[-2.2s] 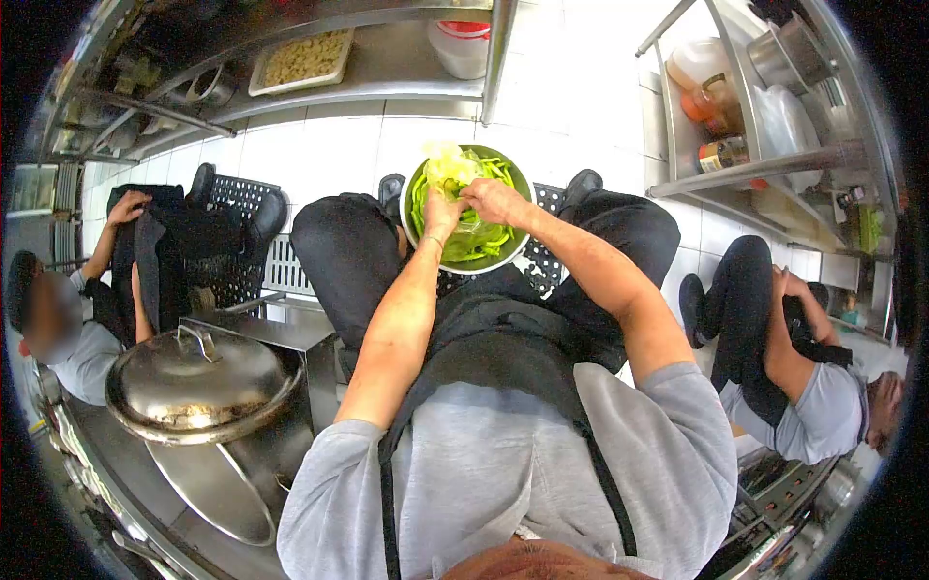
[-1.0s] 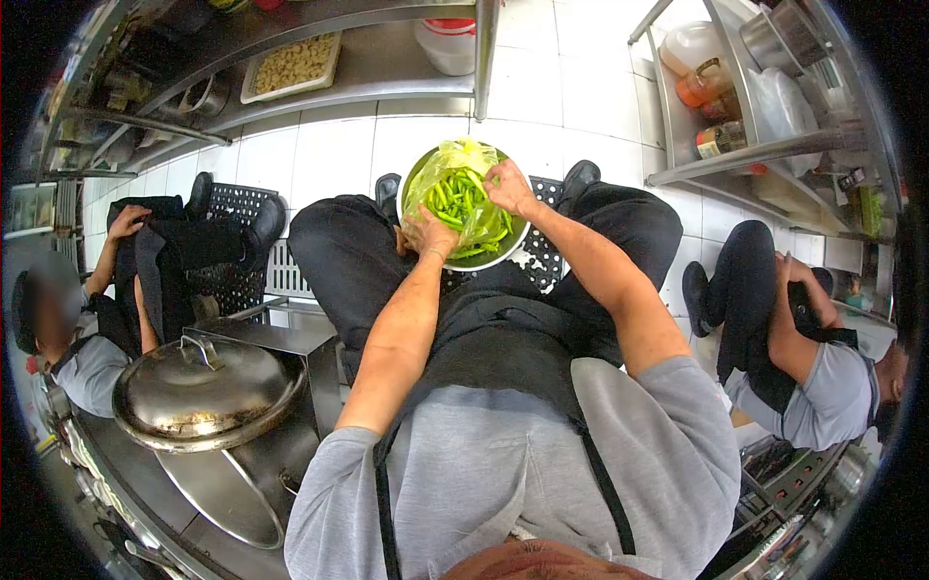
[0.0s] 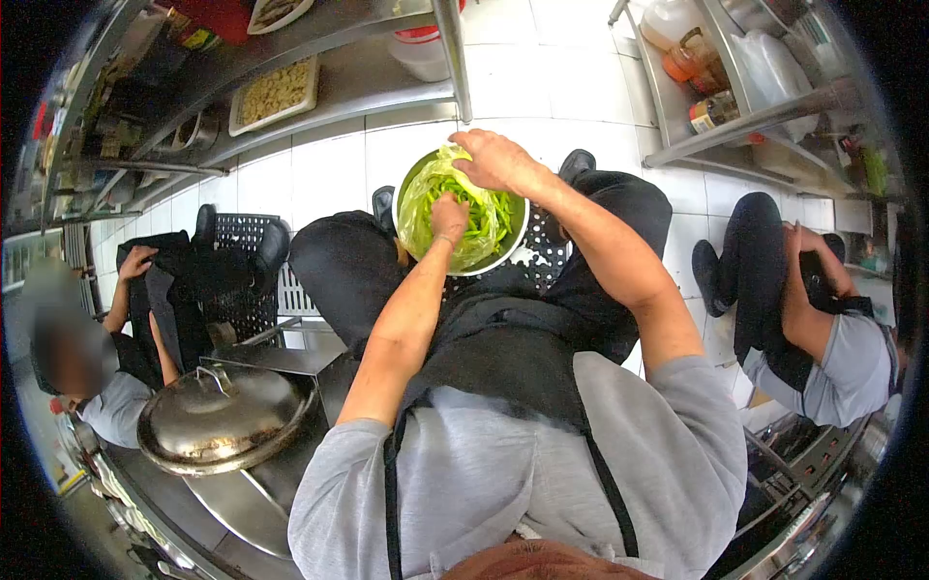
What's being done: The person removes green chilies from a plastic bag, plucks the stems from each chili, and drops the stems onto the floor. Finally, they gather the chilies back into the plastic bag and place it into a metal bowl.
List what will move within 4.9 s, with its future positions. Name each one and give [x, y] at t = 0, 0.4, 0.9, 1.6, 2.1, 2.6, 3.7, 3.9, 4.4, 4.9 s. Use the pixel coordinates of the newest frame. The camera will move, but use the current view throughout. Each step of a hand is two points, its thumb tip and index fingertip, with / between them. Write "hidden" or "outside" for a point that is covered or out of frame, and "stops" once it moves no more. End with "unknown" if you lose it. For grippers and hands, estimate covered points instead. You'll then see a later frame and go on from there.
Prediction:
handful of long green chilies: hidden [427, 176] [416, 127] [429, 164] [428, 147] [435, 150] [420, 181] [399, 156] [404, 156] [420, 147]
bunch of green chili stems: hidden hidden hidden hidden hidden hidden [483, 97] [467, 131] [454, 151] hidden
left hand: [465, 203]/[455, 205] [429, 170]/[421, 179] [368, 134]/[372, 135] [432, 139]/[441, 142] [426, 135]/[431, 142] [429, 139]/[433, 150] [428, 186]/[418, 185] [422, 162]/[414, 162] [420, 127]/[420, 132] [441, 135]/[443, 129]
right hand: [463, 163]/[462, 143] [477, 141]/[476, 121] [459, 139]/[454, 135] [446, 133]/[448, 140] [445, 128]/[439, 136] [448, 131]/[443, 141] [463, 101]/[467, 117] [445, 140]/[448, 144] [434, 166]/[442, 157] [433, 167]/[439, 154]

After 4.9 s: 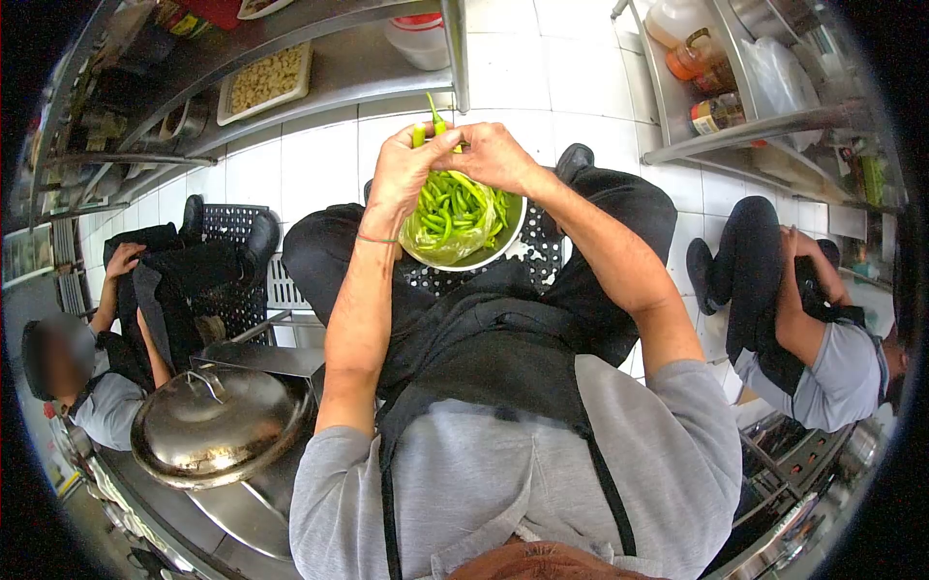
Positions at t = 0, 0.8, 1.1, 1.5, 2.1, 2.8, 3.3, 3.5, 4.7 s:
handful of long green chilies: [422, 142] [412, 139] [410, 141] [416, 155] [426, 207] [397, 169] [415, 155] [415, 158] [405, 157]
bunch of green chili stems: hidden hidden hidden [478, 120] [510, 109] [489, 113] [467, 142] [457, 148] [456, 131]
left hand: [445, 130]/[447, 123] [429, 124]/[441, 132] [430, 124]/[441, 138] [428, 120]/[442, 135] [455, 212]/[438, 213] [418, 169]/[420, 166] [434, 146]/[438, 146] [433, 142]/[442, 150] [428, 144]/[433, 156]
right hand: [436, 164]/[442, 150] [448, 120]/[439, 124] [449, 117]/[438, 127] [472, 100]/[462, 107] [495, 89]/[489, 88] [461, 116]/[464, 117] [438, 164]/[446, 158] [438, 168]/[444, 156] [441, 137]/[441, 146]

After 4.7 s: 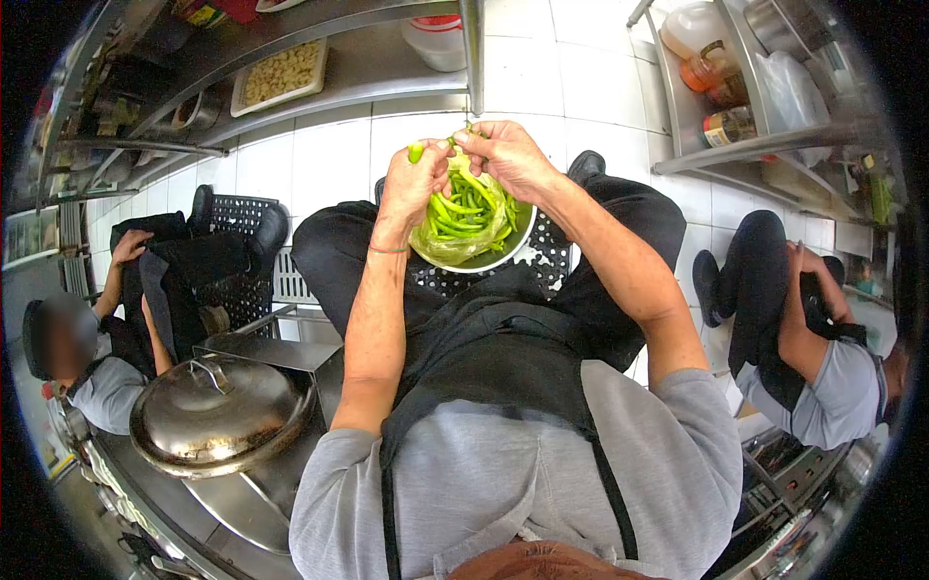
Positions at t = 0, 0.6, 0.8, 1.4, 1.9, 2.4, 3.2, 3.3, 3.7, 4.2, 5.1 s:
handful of long green chilies: [421, 157] [419, 155] [438, 177] [442, 205] [418, 174] [413, 162] [437, 161] [439, 162] [437, 157] [430, 155] [454, 180]
bunch of green chili stems: [473, 133] [507, 120] [516, 120] [528, 101] hidden hidden [489, 132] [490, 131] [495, 122] [504, 125] [532, 94]
left hand: [445, 144]/[449, 157] [447, 148]/[439, 143] [454, 182]/[446, 179] [451, 212]/[454, 208] [447, 186]/[441, 173] [436, 156]/[426, 165] [467, 157]/[470, 157] [470, 158]/[473, 157] [463, 150]/[463, 149] [449, 147]/[455, 143] [473, 178]/[468, 181]
right hand: [458, 139]/[457, 148] [505, 103]/[502, 106] [502, 98]/[506, 105] [496, 95]/[508, 107] [465, 165]/[469, 150] [494, 167]/[504, 150] [461, 142]/[469, 148] [462, 137]/[467, 146] [467, 123]/[475, 131] [488, 100]/[490, 115] [508, 84]/[505, 92]

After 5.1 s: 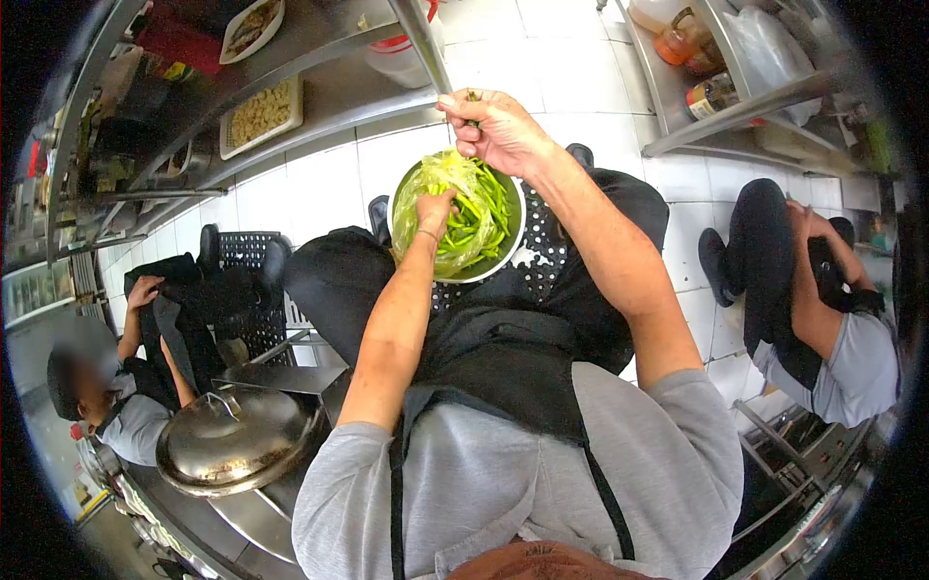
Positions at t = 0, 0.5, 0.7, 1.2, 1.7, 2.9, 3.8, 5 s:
handful of long green chilies: [437, 194] [413, 200] [404, 196] [402, 197] [393, 196] [372, 205] [432, 190] [361, 183]
bunch of green chili stems: [473, 104] [460, 108] [454, 129] [442, 156] [434, 160] [460, 124] [484, 103] [439, 140]
left hand: [455, 190]/[451, 193] [435, 194]/[432, 192] [427, 188]/[426, 183] [422, 187]/[427, 186] [409, 183]/[417, 183] [336, 182]/[354, 175] [448, 191]/[434, 186] [387, 179]/[382, 170]
right hand: [446, 100]/[446, 108] [433, 116]/[440, 123] [424, 141]/[434, 144] [417, 167]/[425, 174] [408, 172]/[410, 182] [454, 100]/[441, 112] [444, 94]/[464, 126] [415, 148]/[423, 160]

